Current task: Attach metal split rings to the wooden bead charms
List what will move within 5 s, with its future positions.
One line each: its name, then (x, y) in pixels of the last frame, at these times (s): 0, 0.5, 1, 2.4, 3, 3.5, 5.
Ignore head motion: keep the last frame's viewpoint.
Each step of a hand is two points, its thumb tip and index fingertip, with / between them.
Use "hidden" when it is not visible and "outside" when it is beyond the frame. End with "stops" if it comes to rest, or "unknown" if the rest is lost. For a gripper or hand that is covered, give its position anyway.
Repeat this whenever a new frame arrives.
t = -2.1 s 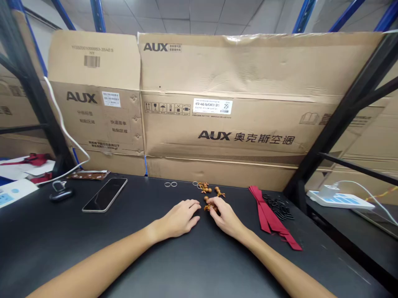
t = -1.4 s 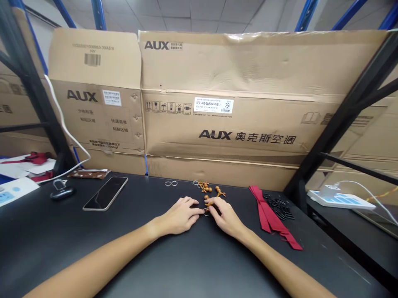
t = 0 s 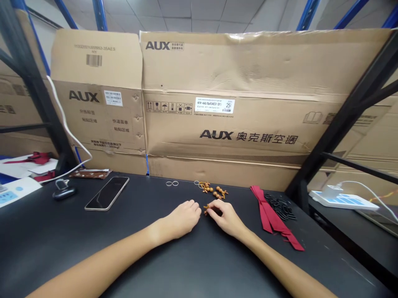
wooden bead charm: (209, 209) (209, 209) (209, 211) (209, 219) (208, 219) (209, 219) (205, 222)
left hand: (197, 216)/(197, 218) (192, 217)/(197, 218) (201, 207)/(200, 213) (202, 209)/(202, 216) stops

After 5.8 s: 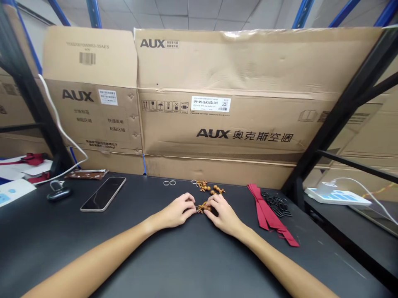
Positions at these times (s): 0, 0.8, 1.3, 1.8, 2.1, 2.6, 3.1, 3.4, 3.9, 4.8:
wooden bead charm: (206, 207) (202, 210) (201, 210) (204, 207) (201, 205) (200, 189) stops
metal split ring: (197, 209) (195, 209) (194, 209) (195, 206) (194, 207) (193, 185) stops
metal split ring: (172, 182) (172, 182) (172, 182) (172, 182) (172, 182) (172, 182) (172, 182) (172, 182) (172, 182) (187, 193)
left hand: (196, 211)/(197, 215) (195, 212)/(194, 214) (196, 215)/(195, 215) (195, 213)/(196, 214) (195, 212)/(192, 212) (194, 211)/(192, 197) (194, 211)/(192, 198) (194, 211)/(193, 198) (192, 212)/(193, 198) (189, 204)/(190, 198)
right hand: (206, 210)/(206, 210) (204, 213)/(203, 212) (204, 212)/(203, 212) (206, 208)/(205, 204) (204, 210)/(207, 215) (201, 214)/(201, 201) (202, 211)/(203, 195) (204, 206)/(207, 192) (200, 220)/(200, 201) (212, 202)/(211, 195)

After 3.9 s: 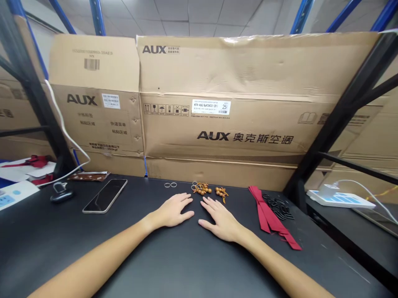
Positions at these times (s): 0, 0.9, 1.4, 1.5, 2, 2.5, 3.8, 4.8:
wooden bead charm: (206, 190) (206, 190) (209, 197) (210, 199) (210, 206) (208, 207) (206, 214) (205, 214)
metal split ring: (173, 185) (188, 195) (195, 204) (195, 204) (195, 209) (193, 212) (197, 211) (198, 214)
left hand: (193, 214)/(193, 200) (190, 206)/(191, 200) (194, 213)/(198, 209) (194, 213)/(198, 209) (195, 212)/(197, 215) (196, 213)/(194, 215) (196, 212)/(196, 216) (197, 211)/(197, 216)
right hand: (200, 222)/(200, 203) (212, 204)/(211, 197) (215, 201)/(211, 198) (217, 202)/(211, 197) (217, 208)/(209, 208) (211, 210)/(205, 208) (205, 214)/(205, 218) (205, 213)/(206, 217)

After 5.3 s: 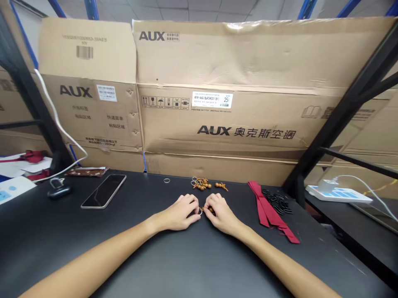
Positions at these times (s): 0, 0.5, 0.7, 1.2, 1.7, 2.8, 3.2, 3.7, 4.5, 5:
wooden bead charm: (208, 210) (208, 211) (208, 210) (208, 210) (207, 209) (204, 194) (202, 187) stops
metal split ring: (200, 211) (198, 210) (200, 211) (199, 211) (198, 211) (196, 195) (194, 188) stops
left hand: (200, 215)/(197, 216) (198, 212)/(197, 214) (199, 214)/(198, 215) (199, 215)/(198, 215) (200, 216)/(198, 215) (196, 210)/(195, 204) (194, 208)/(195, 198) (196, 215)/(198, 199) (196, 212)/(197, 198) (182, 193)/(177, 187)
right hand: (206, 208)/(207, 211) (205, 210)/(206, 213) (206, 208)/(207, 211) (206, 207)/(207, 211) (205, 208)/(206, 212) (205, 208)/(203, 203) (203, 212)/(202, 198) (201, 220)/(198, 199) (204, 212)/(202, 194) (220, 195)/(218, 185)

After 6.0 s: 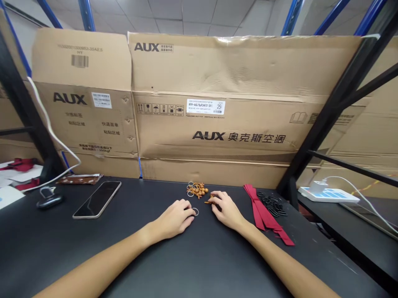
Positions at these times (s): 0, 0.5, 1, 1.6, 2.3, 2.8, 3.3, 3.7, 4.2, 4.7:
wooden bead charm: (212, 200) (212, 204) (211, 201) (210, 206) (209, 209) (203, 212) stops
left hand: (194, 217)/(197, 216) (196, 219)/(195, 218) (195, 220)/(196, 220) (191, 213)/(189, 219) (190, 211)/(189, 218) (194, 211)/(193, 218) stops
right hand: (214, 205)/(208, 203) (217, 207)/(210, 204) (218, 208)/(212, 208) (215, 209)/(207, 205) (208, 210)/(207, 211) (201, 213)/(200, 212) (199, 217)/(198, 214) (199, 217)/(199, 214) (203, 215)/(202, 213) (202, 217)/(201, 216)

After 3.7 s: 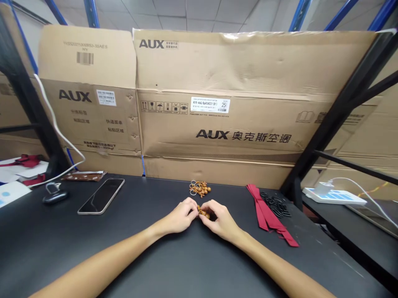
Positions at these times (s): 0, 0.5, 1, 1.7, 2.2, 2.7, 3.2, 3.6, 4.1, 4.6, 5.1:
wooden bead charm: (205, 214) (207, 211) (206, 213) (205, 211) (204, 213) (204, 210) (195, 205) (200, 193) stops
metal split ring: (198, 212) (199, 214) (198, 212) (196, 210) (196, 210) (196, 209) (190, 208) (193, 190) stops
left hand: (200, 210)/(196, 219) (198, 211)/(197, 217) (198, 216)/(196, 219) (197, 214)/(196, 217) (196, 213)/(196, 218) (196, 213)/(196, 217) (194, 211)/(192, 212) (195, 215)/(198, 204) (194, 226)/(197, 204) (201, 252)/(207, 215) (194, 227)/(200, 204)
right hand: (202, 215)/(202, 213) (206, 213)/(205, 211) (205, 216)/(204, 215) (204, 214)/(203, 213) (203, 215)/(201, 214) (203, 213)/(201, 213) (206, 207)/(207, 208) (205, 211)/(203, 201) (205, 219)/(202, 200) (209, 225)/(203, 206) unknown

